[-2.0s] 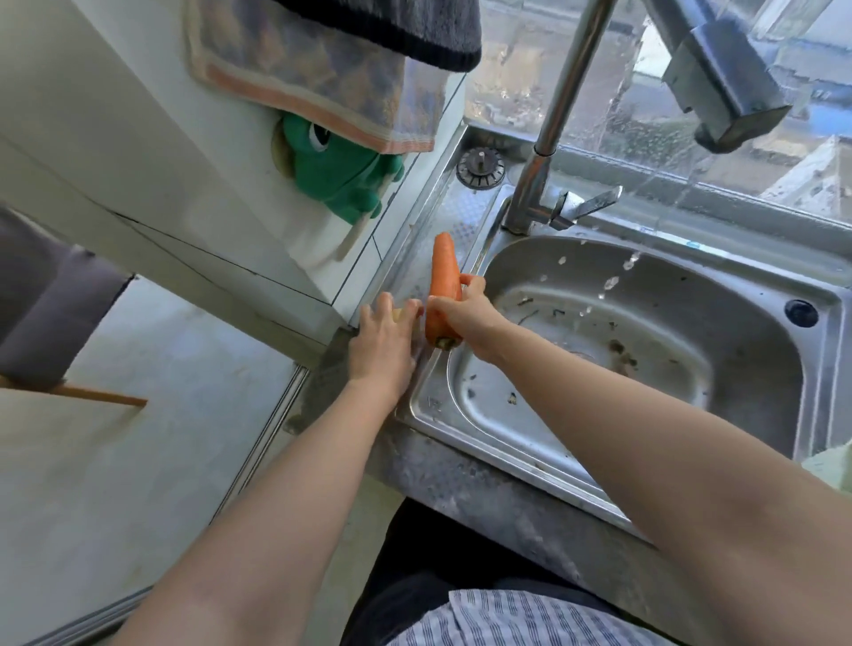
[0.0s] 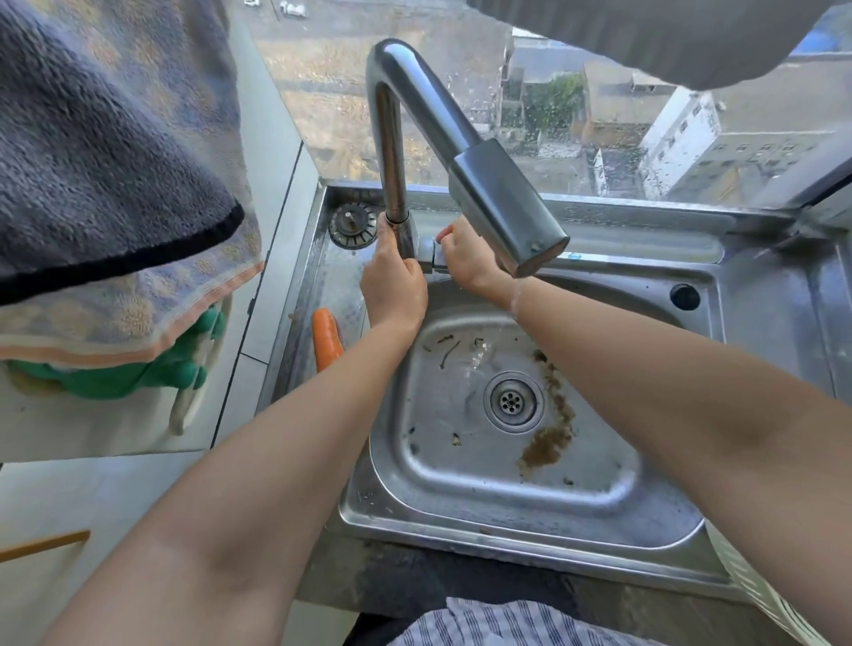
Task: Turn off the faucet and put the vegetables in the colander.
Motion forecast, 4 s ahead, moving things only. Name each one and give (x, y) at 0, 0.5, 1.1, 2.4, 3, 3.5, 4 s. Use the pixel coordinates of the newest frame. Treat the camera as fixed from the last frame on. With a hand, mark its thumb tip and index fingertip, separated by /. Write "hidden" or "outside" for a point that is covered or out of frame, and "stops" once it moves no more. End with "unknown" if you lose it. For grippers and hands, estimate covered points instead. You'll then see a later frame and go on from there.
orange carrot: (328, 344) (328, 344) (328, 344) (322, 428) (518, 476) outside outside
yellow potatoes: hidden hidden (289, 436) (299, 420) (438, 417) outside hidden
left hand: (395, 262)/(374, 210) (401, 264)/(375, 209) (345, 354)/(361, 343) (326, 430)/(311, 390) (457, 411)/(453, 366) outside (832, 546)/outside
right hand: (451, 249)/(450, 237) (449, 251)/(443, 245) (413, 330)/(436, 304) (340, 416)/(361, 392) (518, 411)/(511, 434) outside outside

